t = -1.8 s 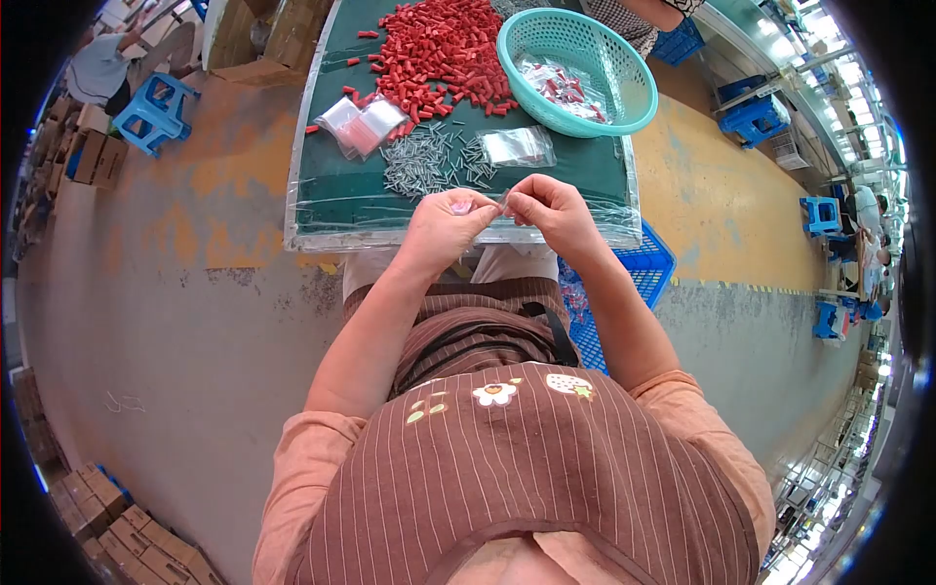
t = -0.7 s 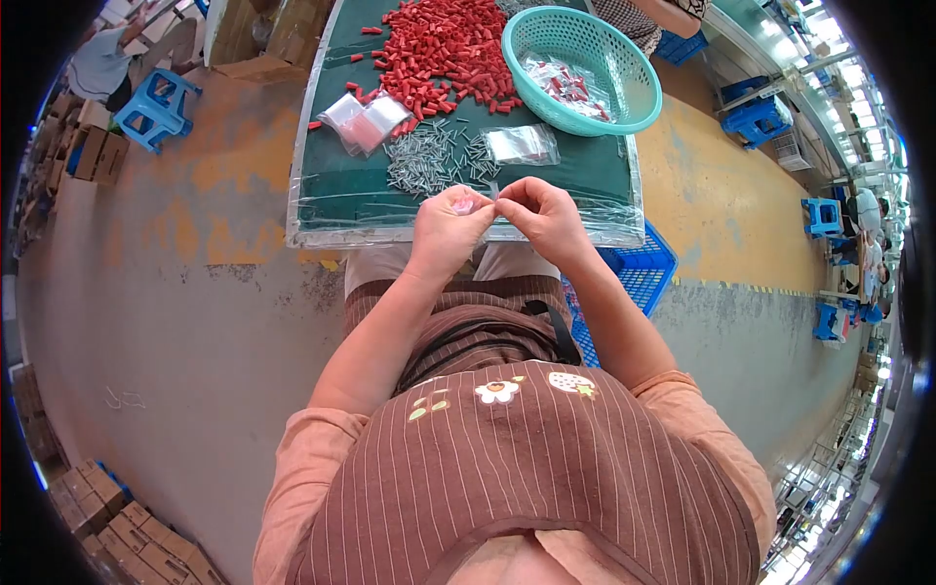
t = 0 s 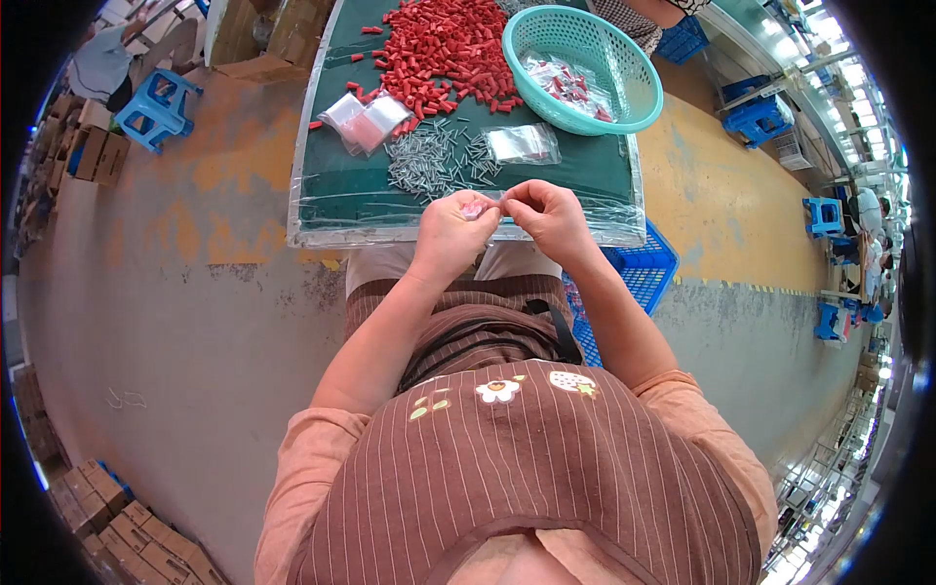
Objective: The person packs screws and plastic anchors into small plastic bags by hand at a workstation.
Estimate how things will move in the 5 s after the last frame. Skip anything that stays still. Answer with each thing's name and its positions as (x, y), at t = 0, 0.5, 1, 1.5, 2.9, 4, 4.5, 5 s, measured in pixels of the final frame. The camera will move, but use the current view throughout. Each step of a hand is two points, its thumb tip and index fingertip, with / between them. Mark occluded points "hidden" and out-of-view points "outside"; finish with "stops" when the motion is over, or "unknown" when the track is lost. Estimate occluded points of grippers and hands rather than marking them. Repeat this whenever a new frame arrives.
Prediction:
small clear zip bag: (496, 199) (495, 197) (493, 184) (488, 183) (378, 162) (441, 161) (431, 159) (421, 157)
folded bunch of pinkish plastic bags: (471, 211) (464, 210) (460, 210) (451, 211) (341, 165) (419, 144) (416, 143) (397, 138)
left hand: (498, 209)/(495, 210) (497, 208)/(493, 210) (493, 200)/(489, 206) (482, 199)/(477, 210) (359, 159)/(360, 161) (429, 151)/(420, 152) (426, 148)/(422, 150) (409, 142)/(408, 147)
right hand: (507, 203)/(506, 202) (505, 205)/(503, 202) (503, 200)/(504, 198) (493, 202)/(497, 201) (434, 143)/(433, 135) (445, 140)/(444, 139) (437, 143)/(434, 141) (456, 143)/(458, 136)

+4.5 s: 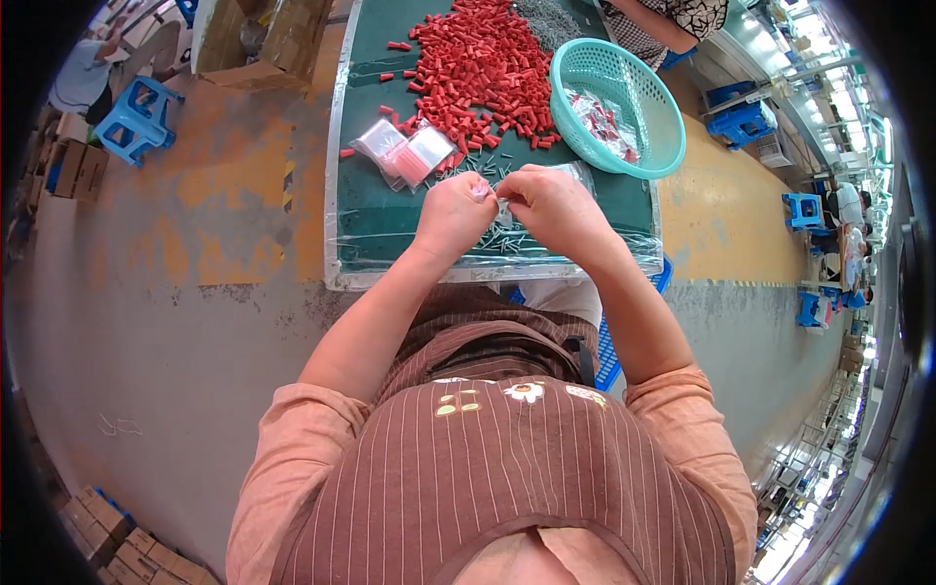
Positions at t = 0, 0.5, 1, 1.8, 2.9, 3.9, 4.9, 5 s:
small clear zip bag: (500, 211) (481, 203) (479, 203) (473, 201) (470, 209) (472, 197) (497, 206) (498, 207)
folded bunch of pinkish plastic bags: (480, 190) (455, 181) (456, 183) (446, 186) (445, 185) (444, 175) (470, 180) (472, 181)
red plastic anchors: hidden hidden hidden hidden hidden (479, 182) (497, 194) (498, 197)
left hand: (492, 197)/(484, 196) (470, 187)/(465, 191) (467, 185)/(459, 187) (459, 188)/(452, 192) (462, 188)/(458, 191) (457, 178)/(452, 178) (487, 184)/(481, 189) (489, 185)/(483, 190)
right hand: (514, 199)/(507, 195) (515, 190)/(514, 180) (509, 181)/(508, 176) (505, 176)/(509, 172) (482, 196)/(478, 183) (488, 188)/(489, 179) (516, 199)/(506, 186) (513, 204)/(505, 196)

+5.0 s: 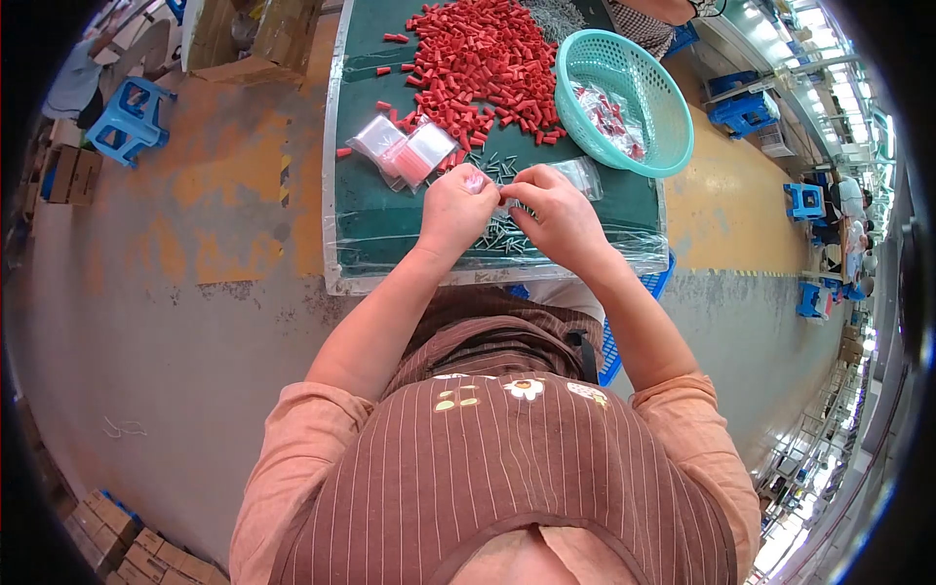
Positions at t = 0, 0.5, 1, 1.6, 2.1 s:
small clear zip bag: (503, 209) (528, 217) (555, 231) (595, 253) (611, 254)
folded bunch of pinkish plastic bags: (475, 181) (494, 200) (507, 212) (555, 221) (569, 226)
red plastic anchors: (503, 200) (527, 217) (552, 235) (596, 257) (613, 257)
left hand: (493, 186)/(487, 191) (528, 211)/(526, 215) (547, 224)/(543, 221) (589, 236)/(585, 235) (601, 242)/(597, 244)
right hand: (519, 208)/(510, 199) (536, 222)/(541, 214) (577, 230)/(580, 219) (612, 252)/(614, 235) (630, 257)/(628, 250)

